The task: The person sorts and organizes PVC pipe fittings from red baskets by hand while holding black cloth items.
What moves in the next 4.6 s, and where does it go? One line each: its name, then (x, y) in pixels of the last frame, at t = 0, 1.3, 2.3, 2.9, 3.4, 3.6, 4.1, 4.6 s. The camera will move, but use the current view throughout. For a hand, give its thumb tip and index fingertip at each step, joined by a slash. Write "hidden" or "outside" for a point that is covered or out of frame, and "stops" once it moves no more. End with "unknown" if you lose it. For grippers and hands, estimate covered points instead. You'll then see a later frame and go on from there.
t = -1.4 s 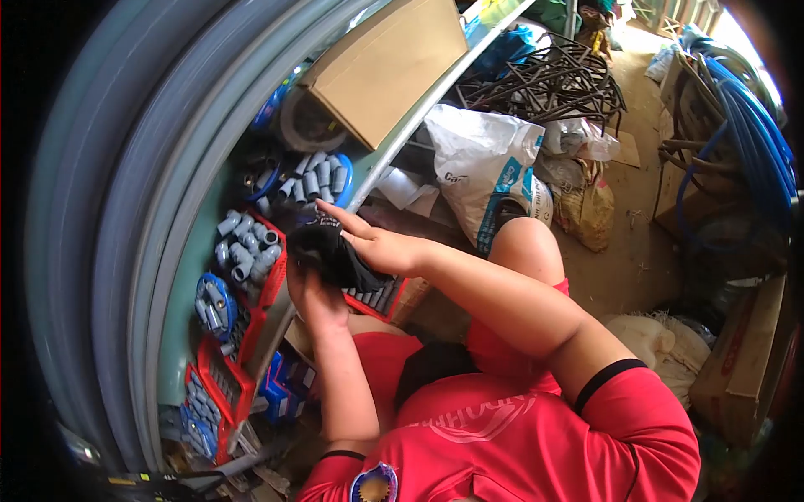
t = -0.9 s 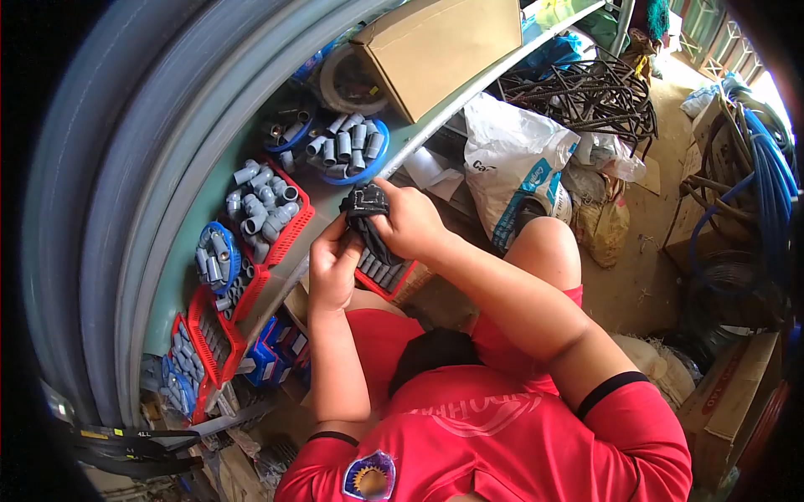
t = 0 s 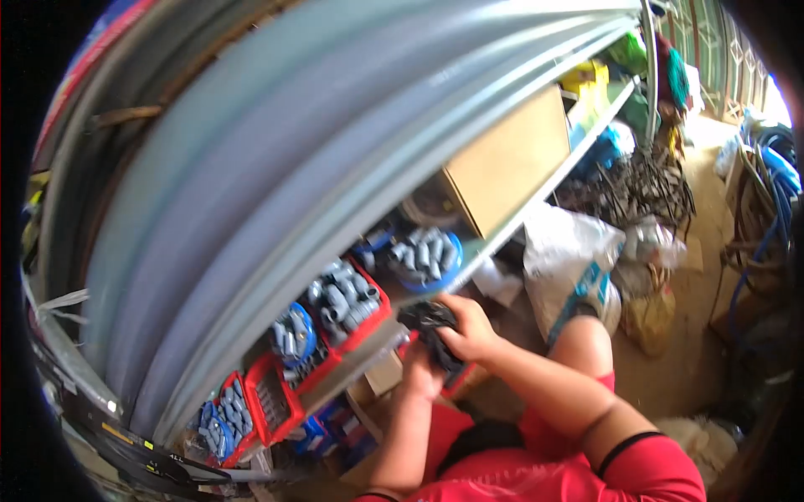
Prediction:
black cloth: (431, 329) (463, 318) (436, 326) (509, 269) (528, 267) (519, 269) (514, 273) (510, 277)
left hand: (425, 335)/(437, 321) (458, 341)/(461, 332) (412, 333)/(422, 323) (431, 350)/(430, 352) (436, 339)/(433, 338) (437, 339)/(433, 339) (435, 335)/(429, 336) (430, 332)/(425, 331)
right hand: (439, 331)/(434, 308) (469, 319)/(459, 304) (441, 316)/(436, 301) (526, 238)/(509, 237) (530, 244)/(523, 243) (526, 245)/(519, 244) (520, 252)/(513, 249) (520, 251)/(512, 254)

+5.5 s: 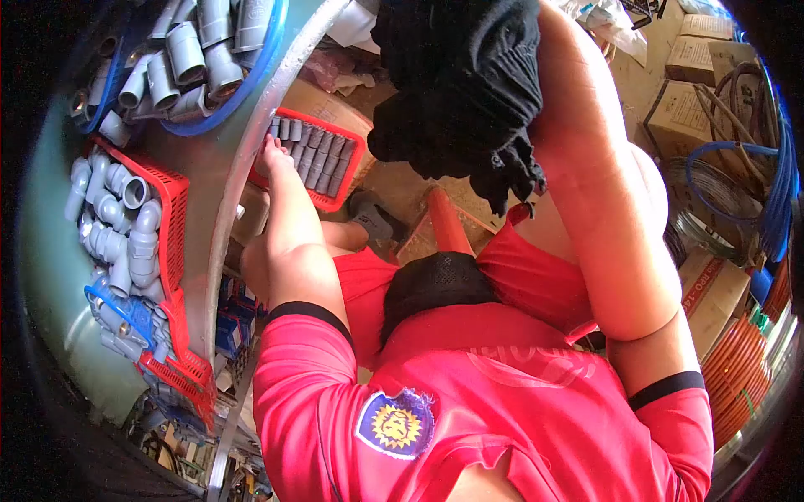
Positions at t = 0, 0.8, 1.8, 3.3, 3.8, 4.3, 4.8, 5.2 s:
black cloth: (459, 90) (451, 93) (435, 106) (357, 62) (268, 15) (366, 11) (267, 320) (316, 244)
gray PVC coupling: hidden hidden hidden hidden hidden (176, 362) (183, 441) (242, 349)
left hand: (270, 133)/(269, 137) (273, 134)/(266, 146) (266, 147)/(270, 142) (262, 148)/(272, 156) (181, 391)/(182, 375) (187, 364)/(167, 355) (198, 429)/(181, 435) (286, 351)/(267, 348)
right hand: outside outside outside outside (231, 39)/(220, 13) (317, 18)/outside (233, 334)/(157, 312) (303, 241)/(255, 201)

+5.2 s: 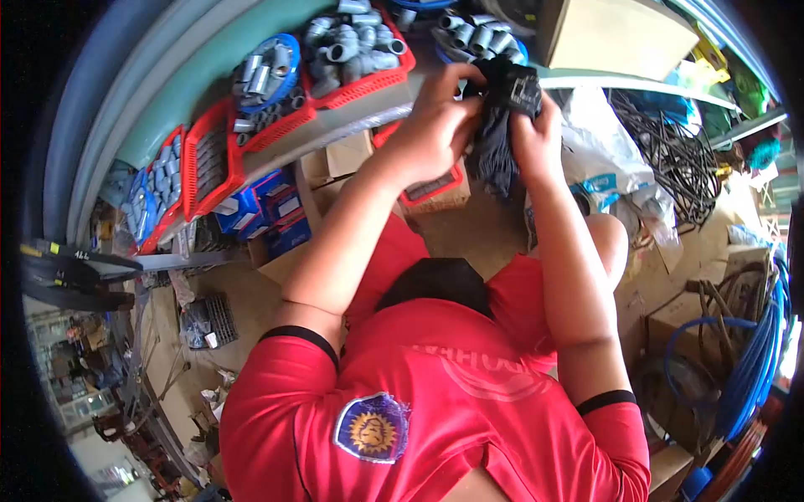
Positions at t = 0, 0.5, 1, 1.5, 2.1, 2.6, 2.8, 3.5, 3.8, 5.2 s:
black cloth: (505, 115) (544, 112) (530, 103) (512, 112) (505, 116) (499, 114) (508, 100) (512, 99) (574, 96) (569, 118)
gray PVC coupling: (472, 95) (528, 96) (495, 96) (482, 89) hidden hidden hidden (478, 106) (435, 154) (425, 151)
left hand: (468, 121)/(486, 102) (522, 91)/(526, 85) (513, 109)/(514, 104) (492, 111)/(498, 99) (478, 100)/(495, 104) (484, 123)/(506, 119) (492, 125)/(482, 108) (485, 133)/(487, 114) (435, 162)/(430, 151) (428, 153)/(416, 146)
right hand: (510, 106)/(507, 87) (558, 98)/(552, 75) (539, 97)/(535, 76) (512, 99)/(509, 85) (514, 107)/(511, 83) (505, 112)/(510, 73) (513, 99)/(510, 78) (523, 87)/(523, 71) (592, 84)/(586, 75) (572, 110)/(574, 104)

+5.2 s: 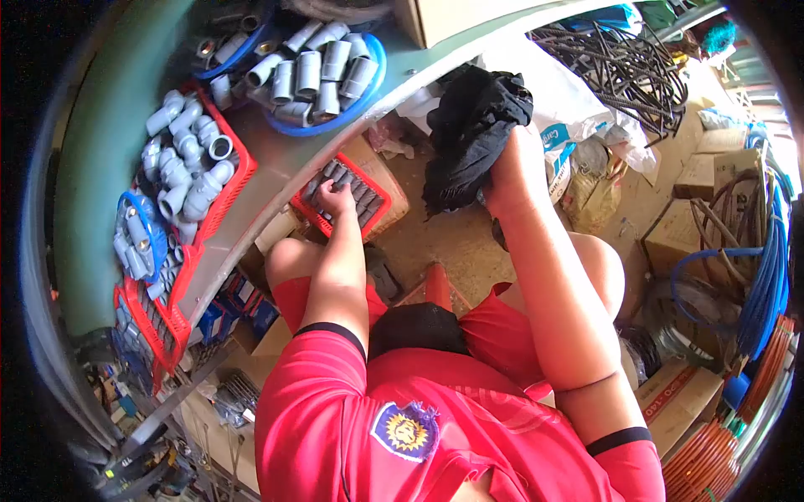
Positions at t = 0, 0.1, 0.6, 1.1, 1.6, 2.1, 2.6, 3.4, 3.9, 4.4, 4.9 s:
black cloth: (475, 133) (462, 126) (418, 114) (417, 135) (385, 166) (314, 281) (405, 248) (443, 180) (373, 244) (407, 188) (497, 161)
gray PVC coupling: hidden hidden hidden (159, 306) (143, 340) (250, 264) (335, 267) (389, 213) (368, 217) (347, 221) (340, 200)
left hand: (346, 183)/(331, 181) (345, 184)/(329, 184) (247, 309)/(265, 295) (171, 313)/(162, 295) (138, 341)/(119, 332) (268, 290)/(256, 278) (378, 301)/(368, 299) (401, 268)/(403, 260) (323, 238)/(335, 221) (322, 237)/(343, 225) (336, 197)/(334, 196)
right hand: (474, 121)/(477, 102) (475, 102)/(467, 92) (440, 69)/(417, 75) (444, 80)/(418, 89) (356, 158)/(354, 150) (299, 283)/(284, 214) (390, 232)/(370, 220) (439, 140)/(402, 132) (356, 234)/(341, 177) (399, 176)/(406, 120) (535, 108)/(517, 95)

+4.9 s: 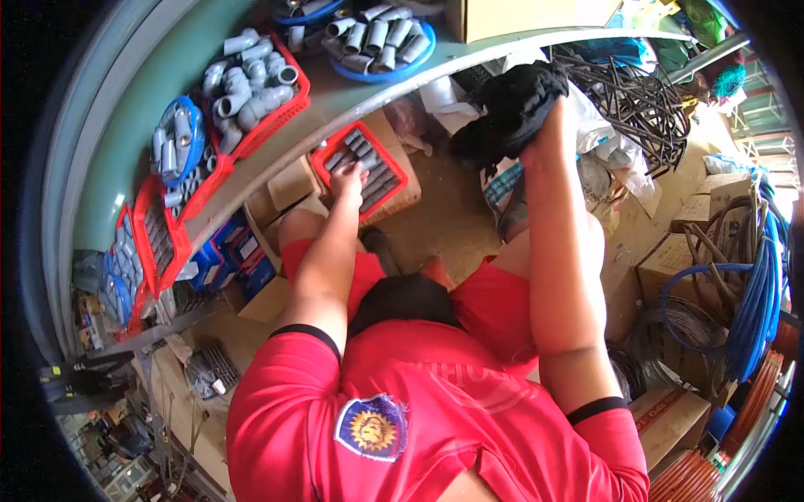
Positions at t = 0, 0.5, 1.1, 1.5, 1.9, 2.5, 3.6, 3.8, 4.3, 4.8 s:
black cloth: (510, 113) (506, 108) (511, 112) (493, 100) (473, 88) (428, 140) (419, 141) (445, 125) (393, 156) (418, 135)
gray PVC coupling: hidden hidden hidden hidden hidden hidden (369, 119) (399, 130) (387, 136) (376, 143)
left hand: (360, 163)/(358, 163) (368, 166)/(364, 166) (367, 165)/(365, 168) (360, 169)/(357, 170) (317, 184)/(327, 191) (171, 225)/(171, 226) (374, 146)/(391, 130) (413, 167)/(416, 155) (362, 131)/(371, 123) (397, 169)/(397, 152)
right hand: (540, 76)/(528, 68) (523, 77)/(517, 69) (528, 78)/(517, 73) (518, 67)/(501, 64) (514, 52)/(492, 51) (439, 128)/(426, 98) (427, 139)/(428, 90) (453, 119)/(441, 93) (403, 159)/(387, 100) (419, 126)/(410, 104)

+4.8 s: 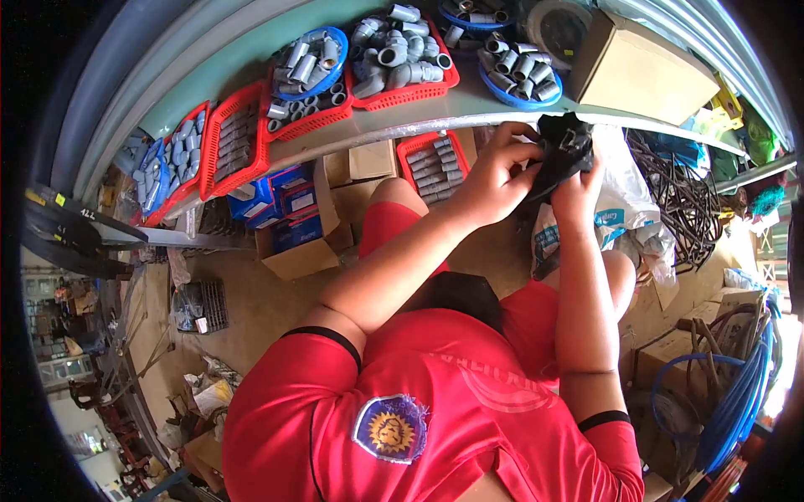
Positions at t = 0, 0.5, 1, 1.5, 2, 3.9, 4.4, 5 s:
black cloth: (559, 153) (565, 158) (603, 153) (589, 143) (583, 132) (517, 163) (583, 166) (552, 164)
gray PVC coupling: (529, 144) (517, 160) (456, 188) hidden hidden hidden hidden hidden
gray PVC coupling: hidden hidden hidden hidden hidden (502, 142) (557, 160) hidden
left hand: (540, 169)/(544, 157) (505, 164)/(512, 162) (456, 183)/(450, 185) (452, 179)/(450, 183) (451, 183)/(448, 177) (505, 158)/(504, 144) (561, 189)/(569, 177) (550, 149)/(555, 146)
right hand: (564, 147)/(560, 130) (582, 151)/(596, 129) (628, 134)/(618, 131) (607, 129)/(608, 125) (602, 114)/(598, 112) (520, 144)/(521, 119) (589, 157)/(579, 140) (565, 156)/(563, 138)

